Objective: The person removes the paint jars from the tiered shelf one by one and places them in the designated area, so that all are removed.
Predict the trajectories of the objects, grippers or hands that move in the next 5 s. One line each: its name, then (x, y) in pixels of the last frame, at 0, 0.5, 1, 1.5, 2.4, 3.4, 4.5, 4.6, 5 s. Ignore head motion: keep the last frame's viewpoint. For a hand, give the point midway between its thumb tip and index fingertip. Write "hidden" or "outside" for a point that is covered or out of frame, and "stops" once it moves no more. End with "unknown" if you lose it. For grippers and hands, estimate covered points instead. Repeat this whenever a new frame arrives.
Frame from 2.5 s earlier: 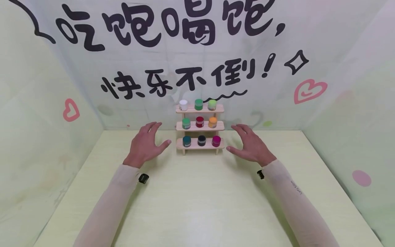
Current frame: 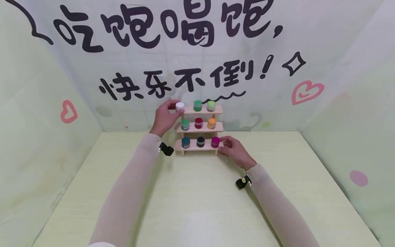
white paint jar: (180, 107) (175, 111) (169, 122) (166, 136) (168, 149) (165, 151) stops
left hand: (182, 105) (177, 110) (170, 121) (168, 136) (169, 150) (165, 152) (172, 124) (173, 121) (180, 111)

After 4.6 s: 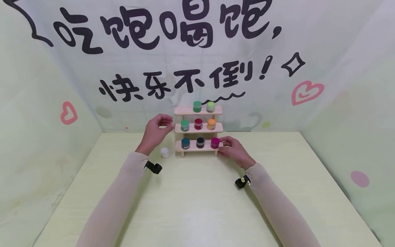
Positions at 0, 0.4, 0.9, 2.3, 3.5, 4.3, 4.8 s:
green paint jar: (197, 107) (197, 107) (197, 107) (193, 109) (176, 124) (161, 138) (152, 146)
left hand: (173, 122) (180, 112) (189, 105) (195, 107) (177, 122) (161, 138) (153, 145)

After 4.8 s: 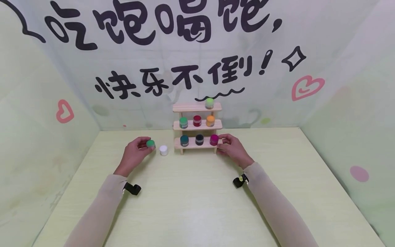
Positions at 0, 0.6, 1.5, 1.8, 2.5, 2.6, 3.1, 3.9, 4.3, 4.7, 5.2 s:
left hand: (151, 144) (151, 150) (152, 145) (152, 140) (157, 130) (159, 128) (165, 122) (173, 117) (177, 113) (182, 109) (189, 105)

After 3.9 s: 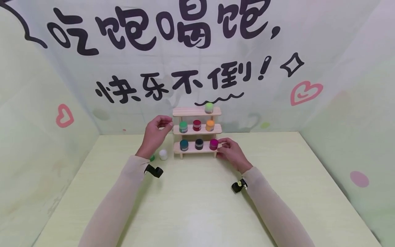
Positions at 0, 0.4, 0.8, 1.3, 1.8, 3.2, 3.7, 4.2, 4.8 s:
lime green paint jar: (209, 108) (209, 108) (209, 108) (209, 108) (209, 108) (201, 109) (191, 113) (175, 117) (163, 128)
left hand: (173, 121) (177, 117) (182, 113) (189, 109) (202, 103) (203, 108) (193, 111) (177, 115) (165, 126)

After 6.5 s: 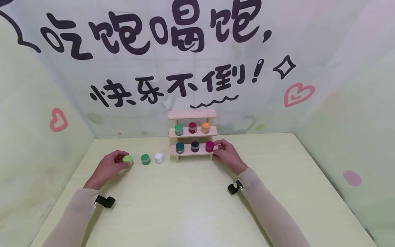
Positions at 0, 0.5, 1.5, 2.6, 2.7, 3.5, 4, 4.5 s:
left hand: (129, 159) (129, 160) (133, 145) (169, 129) (171, 129) (182, 127) (181, 127) (175, 128)

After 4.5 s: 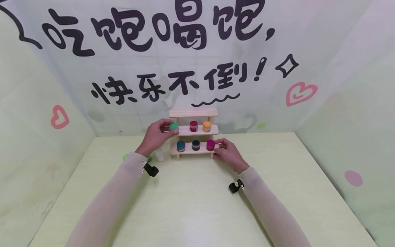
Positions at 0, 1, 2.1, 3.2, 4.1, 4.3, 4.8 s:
mint green paint jar: (174, 128) (164, 140) (160, 163) (158, 170) stops
left hand: (177, 127) (166, 139) (162, 164) (159, 170) (164, 150) (166, 145) (173, 135)

